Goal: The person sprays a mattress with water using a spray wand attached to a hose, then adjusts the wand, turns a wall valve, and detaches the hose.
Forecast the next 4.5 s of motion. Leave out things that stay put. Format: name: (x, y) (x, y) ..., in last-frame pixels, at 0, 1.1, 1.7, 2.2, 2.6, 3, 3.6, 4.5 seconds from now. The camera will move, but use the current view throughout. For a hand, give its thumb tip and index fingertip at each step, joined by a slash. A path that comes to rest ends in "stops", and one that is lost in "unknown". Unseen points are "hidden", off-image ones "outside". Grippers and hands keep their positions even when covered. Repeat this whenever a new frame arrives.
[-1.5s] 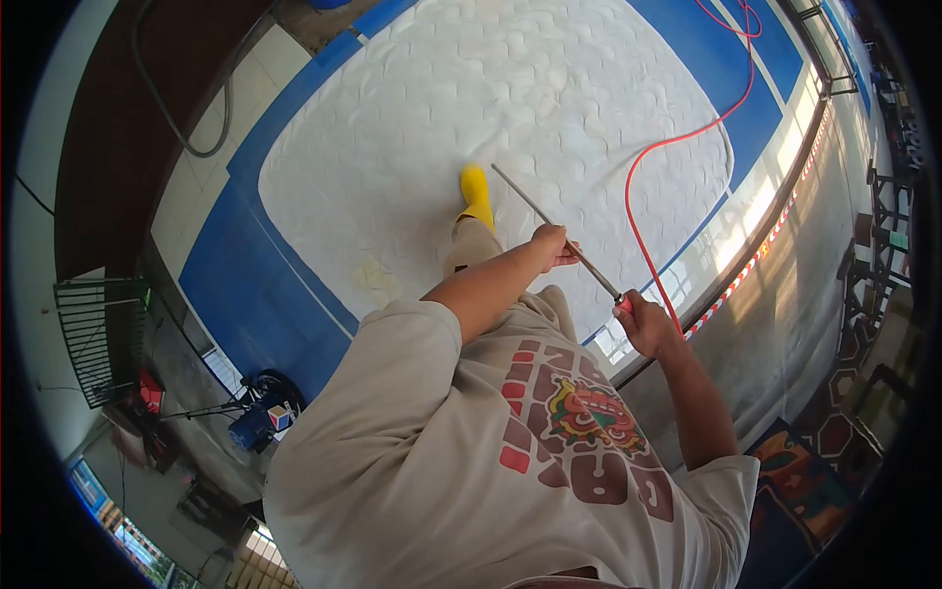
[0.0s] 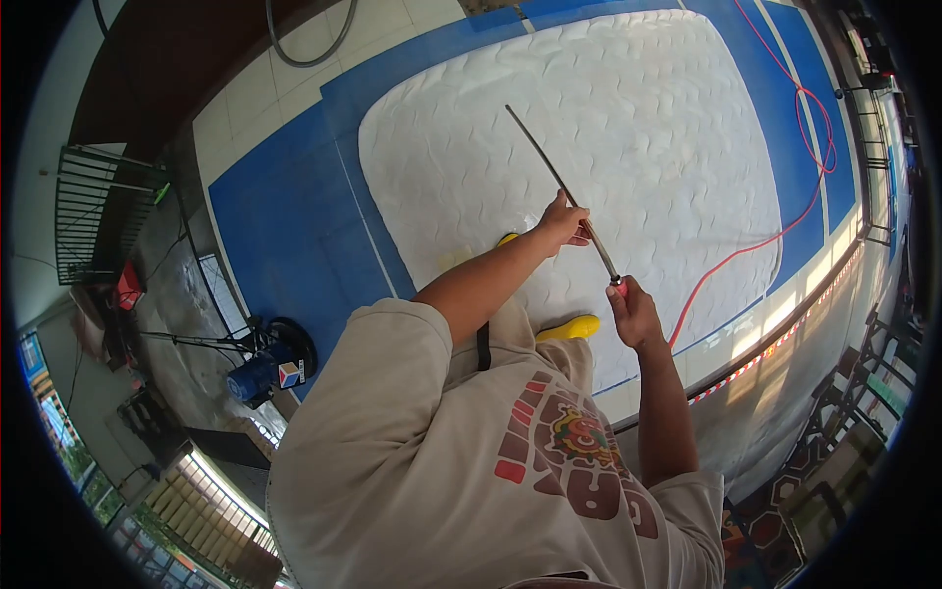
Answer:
metal spray wand with red grip: (581, 218) (546, 426) (496, 382) (427, 323) (410, 351) (389, 304) (395, 327) (517, 470)
long thin red hose: (787, 228) (738, 370) (676, 389) (609, 357) (609, 339) (608, 341) (624, 348) (672, 423)
left hand: (587, 214)/(573, 199) (562, 427)/(564, 430) (514, 381)/(517, 388) (442, 320)/(442, 307) (433, 346)/(435, 351) (409, 299)/(411, 306) (413, 315)/(413, 318) (497, 411)/(503, 399)
right hand: (612, 290)/(619, 294) (564, 489)/(571, 489) (521, 446)/(526, 452) (439, 403)/(452, 410) (422, 415)/(439, 423) (405, 374)/(420, 385) (402, 397)/(422, 403) (505, 510)/(507, 510)

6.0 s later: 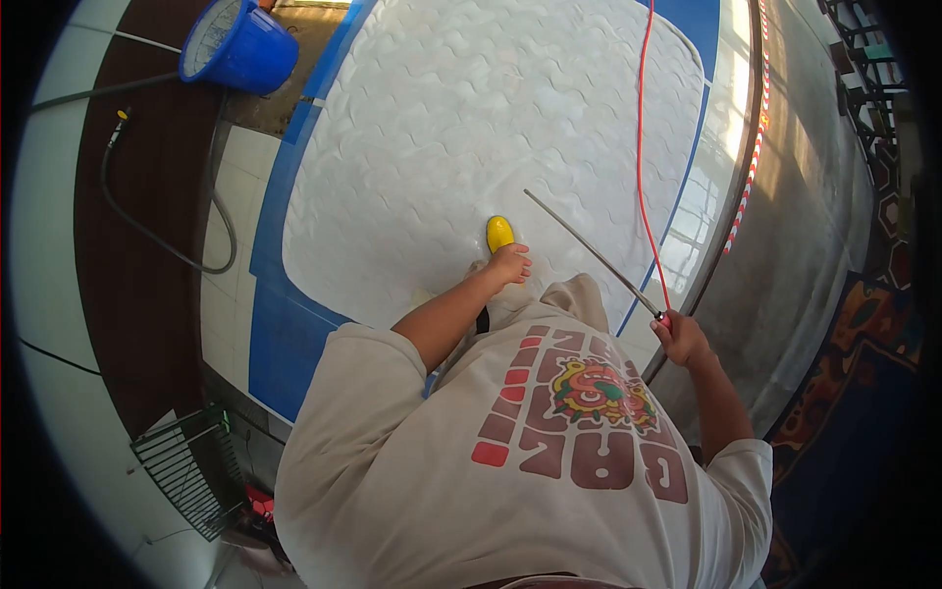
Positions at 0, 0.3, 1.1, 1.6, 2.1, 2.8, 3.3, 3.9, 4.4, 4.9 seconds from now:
metal spray wand with red grip: (601, 258) (558, 160) (510, 1) outside outside outside outside outside outside outside
long thin red hose: (640, 133) (628, 54) outside outside outside outside outside outside outside outside
left hand: (523, 259)/(527, 250) (523, 205)/(525, 198) (497, 35)/(497, 43) outside outside outside outside outside unknown
right hand: (655, 324)/(666, 329) (629, 231)/(639, 239) (572, 21)/(589, 35) outside outside outside outside outside outside unknown

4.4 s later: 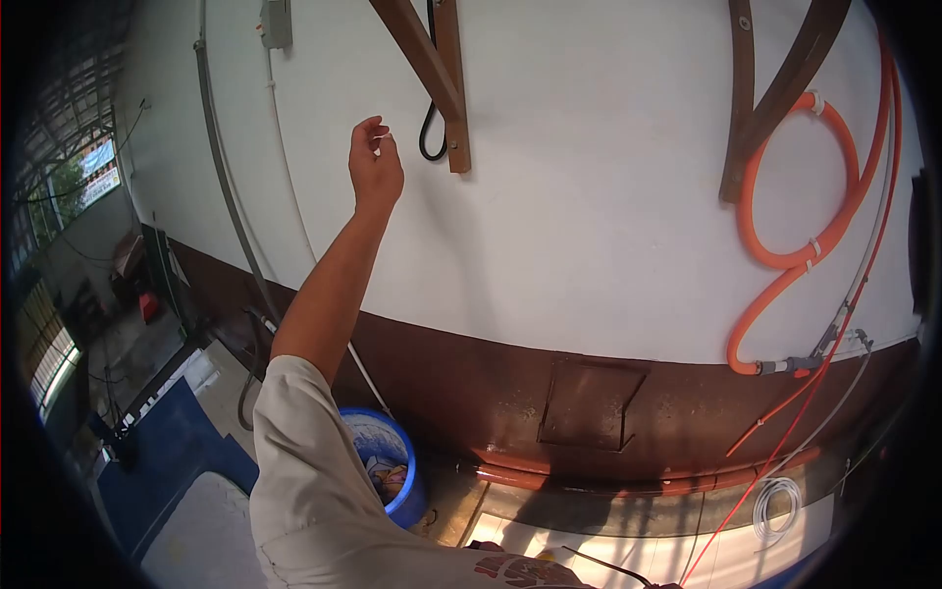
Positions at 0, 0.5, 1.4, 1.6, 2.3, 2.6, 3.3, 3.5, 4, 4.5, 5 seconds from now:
metal spray wand with red grip: (618, 570) (589, 567) (525, 553) (509, 552) (486, 392) (452, 408) (479, 436) (521, 416) (564, 421) (576, 416) (528, 412)
long thin red hose: (765, 471) (744, 523) hidden hidden hidden hidden (799, 497) (818, 467) (788, 421) (736, 462) (711, 477)

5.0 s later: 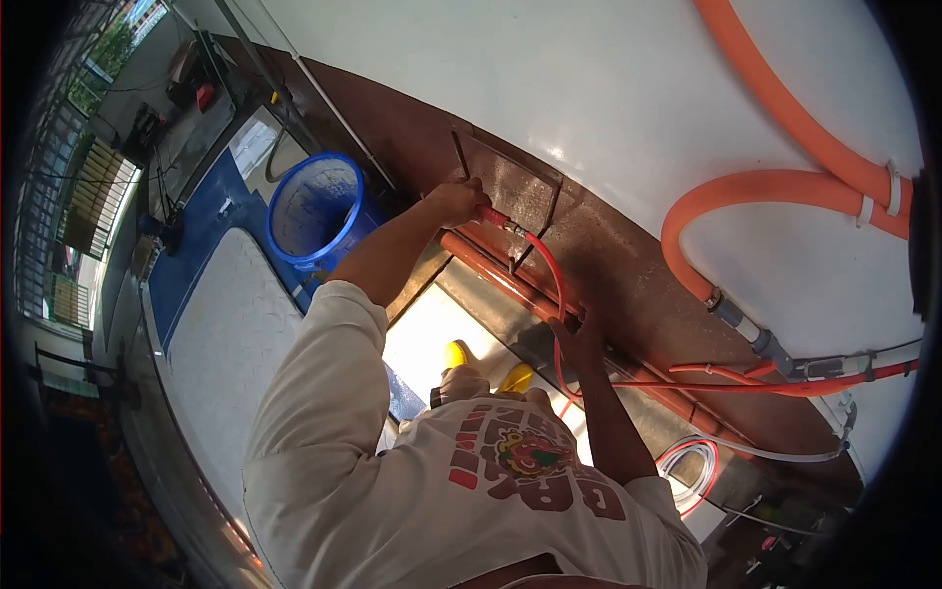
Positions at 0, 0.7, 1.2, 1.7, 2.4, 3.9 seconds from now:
metal spray wand with red grip: (471, 191) (447, 208) (447, 208) (447, 208) hidden hidden
long thin red hose: (574, 393) (517, 388) (370, 584) stops
left hand: (480, 222)/(489, 208) (430, 314)/(438, 297) (303, 410)/(304, 413) (325, 399)/(329, 397) (365, 468)/(370, 466) unknown
right hand: (554, 321)/(582, 302) (526, 275)/(528, 273) (553, 270)/(566, 273) (426, 266)/(436, 271) (358, 328)/(369, 331) (321, 588)/(326, 586)

